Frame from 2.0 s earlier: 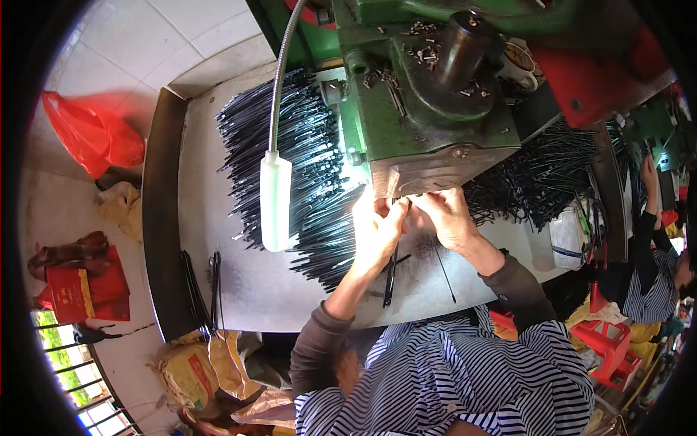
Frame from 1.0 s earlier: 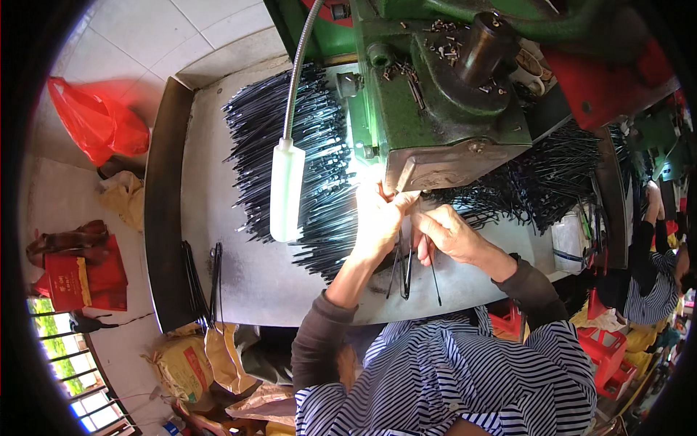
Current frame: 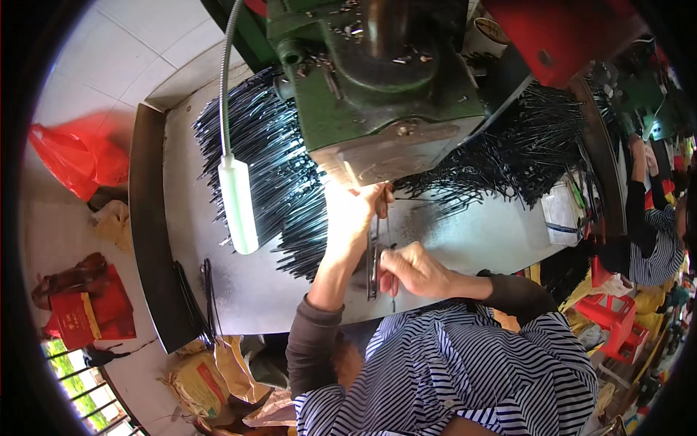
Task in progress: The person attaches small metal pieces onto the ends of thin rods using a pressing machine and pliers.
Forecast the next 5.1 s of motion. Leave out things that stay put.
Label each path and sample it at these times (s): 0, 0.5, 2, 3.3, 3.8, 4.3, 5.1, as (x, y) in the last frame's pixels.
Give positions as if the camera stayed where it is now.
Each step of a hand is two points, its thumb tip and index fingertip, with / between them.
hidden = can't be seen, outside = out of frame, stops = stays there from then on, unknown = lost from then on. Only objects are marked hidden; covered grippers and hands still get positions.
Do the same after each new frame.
folded black metal rib assembly: (374, 262) (211, 297) stops
left hand: (382, 182)/(384, 188) (308, 278)/(302, 272) (363, 211)/(368, 191) (293, 168)/(265, 141) (303, 168)/(253, 107) (293, 165)/(263, 130) (324, 200)/(289, 162)
right hand: (383, 259)/(384, 274) (424, 206)/(425, 200) (396, 207)/(393, 206) (379, 218)/(377, 230) (377, 239)/(376, 252) stops

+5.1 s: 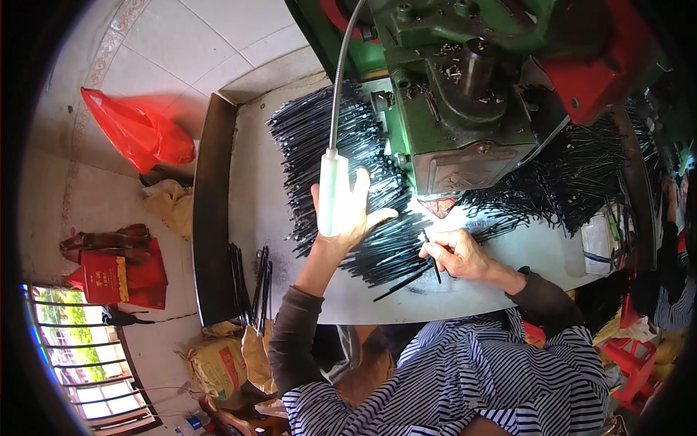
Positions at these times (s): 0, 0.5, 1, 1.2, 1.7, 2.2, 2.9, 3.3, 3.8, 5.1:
folded black metal rib assembly: (432, 256) (434, 256) (477, 266) (471, 275) (455, 235) (454, 230) (460, 220) (460, 215) (459, 214) (425, 227)
left hand: (388, 207)/(361, 168) (366, 192)/(365, 183) (360, 202)/(373, 183) (380, 223)/(394, 204) (418, 223)/(426, 202) (418, 220)/(426, 200) (422, 216)/(431, 207) (423, 214)/(430, 208) (422, 213)/(427, 206) (397, 240)/(401, 241)
right hand: (428, 247)/(428, 258) (430, 245)/(425, 250) (481, 267)/(476, 261) (480, 269)/(477, 268) (450, 232)/(447, 226) (447, 220)/(448, 220) (452, 208)/(446, 210) (451, 207)/(445, 209) (449, 206)/(446, 210) (453, 204)/(440, 210)

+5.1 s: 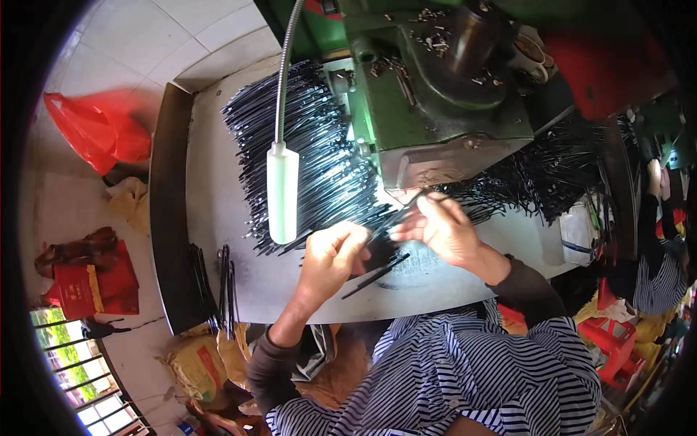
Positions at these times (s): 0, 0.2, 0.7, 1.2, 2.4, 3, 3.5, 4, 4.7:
folded black metal rib assembly: (392, 218) (406, 190) (415, 188) (412, 189) (465, 266) (415, 252) (405, 257) (401, 258) (399, 260)
left hand: (362, 234)/(366, 235) (374, 210)/(379, 201) (373, 180)/(380, 176) (374, 182)/(379, 179) (423, 220)/(429, 227) (413, 207)/(412, 202) (413, 206)/(404, 193) (414, 192)/(415, 197) (415, 191)/(409, 186)
right hand: (422, 193)/(408, 199) (466, 172)/(458, 178) (462, 166)/(456, 173) (462, 164)/(452, 169) (523, 171)/(521, 163) (423, 198)/(418, 196) (422, 196)/(416, 199) (423, 186)/(415, 187) (426, 183)/(422, 190)

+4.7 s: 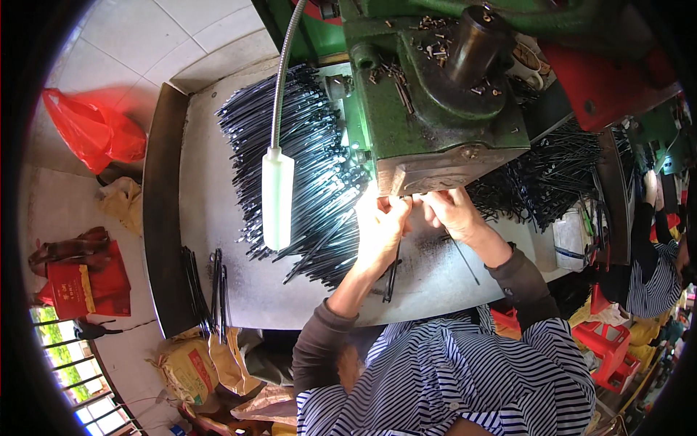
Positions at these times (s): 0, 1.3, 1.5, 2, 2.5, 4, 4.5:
folded black metal rib assembly: (393, 267) (409, 266) (409, 267) (391, 269) (220, 278) (216, 287) (216, 287)
thin black wire rod: (462, 256) (435, 278) (436, 280) hidden hidden hidden hidden
short black metal rod: (381, 275) (381, 275) (381, 275) (381, 275) (381, 275) (399, 268) (402, 266)
left hand: (409, 198)/(403, 194) (410, 194)/(401, 182) (412, 194)/(406, 187) (374, 207)/(366, 211) (231, 265)/(221, 257) (395, 286)/(392, 279) (406, 287)/(410, 279)
right hand: (420, 190)/(416, 198) (413, 216)/(414, 248) (416, 215)/(413, 248) (426, 232)/(416, 265) (468, 227)/(470, 225) (463, 241)/(457, 232) (465, 234)/(462, 226)

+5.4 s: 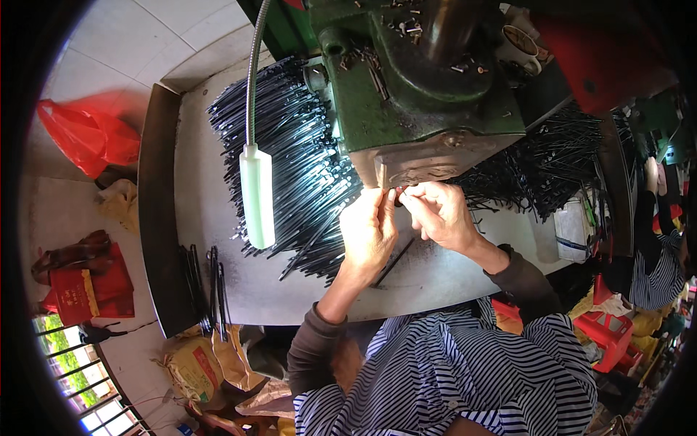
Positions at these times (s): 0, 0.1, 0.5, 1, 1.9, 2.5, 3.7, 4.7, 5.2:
folded black metal rib assembly: hidden hidden hidden hidden (457, 240) (421, 210) (423, 203) (427, 201) (408, 213)
left hand: (393, 195)/(389, 191) (393, 195)/(389, 190) (393, 187)/(397, 188) (388, 194)/(390, 194) (350, 209)/(349, 201) (383, 197)/(383, 186) (387, 191)/(389, 186) (388, 190)/(389, 183) (379, 218)/(380, 208)
right hand: (408, 198)/(404, 201) (406, 198)/(403, 201) (414, 182)/(406, 194) (410, 181)/(404, 194) (464, 240)/(465, 238) (411, 222)/(408, 214) (412, 204)/(409, 198) (414, 204)/(410, 199) (414, 203)/(403, 204)

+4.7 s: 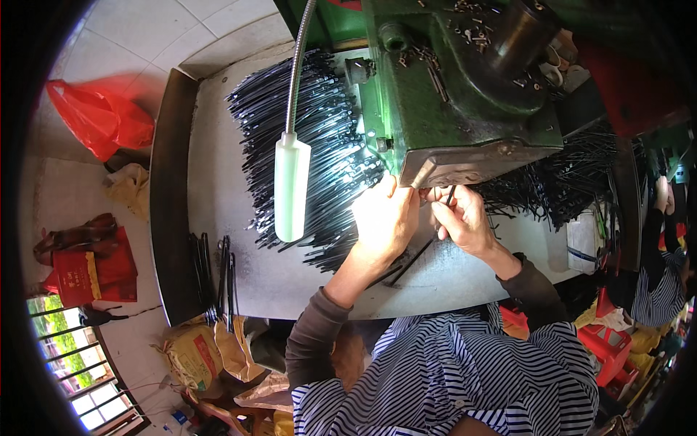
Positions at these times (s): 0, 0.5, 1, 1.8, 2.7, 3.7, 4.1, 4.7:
folded black metal rib assembly: (448, 203) (428, 213) (390, 216) (425, 188) hidden (418, 276) (409, 256) (412, 259)
left hand: (410, 189)/(412, 182) (400, 217)/(401, 207) (372, 233)/(381, 238) (383, 178)/(386, 172) (374, 178)/(381, 181) (411, 236)/(412, 239) (418, 209)/(419, 208) (427, 206)/(417, 194)
right hand: (435, 205)/(431, 200) (435, 204)/(425, 205) (423, 197)/(408, 201) (478, 168)/(464, 174) (465, 172)/(449, 176) (539, 174)/(538, 165) (437, 201)/(433, 200) (432, 196)/(430, 201)

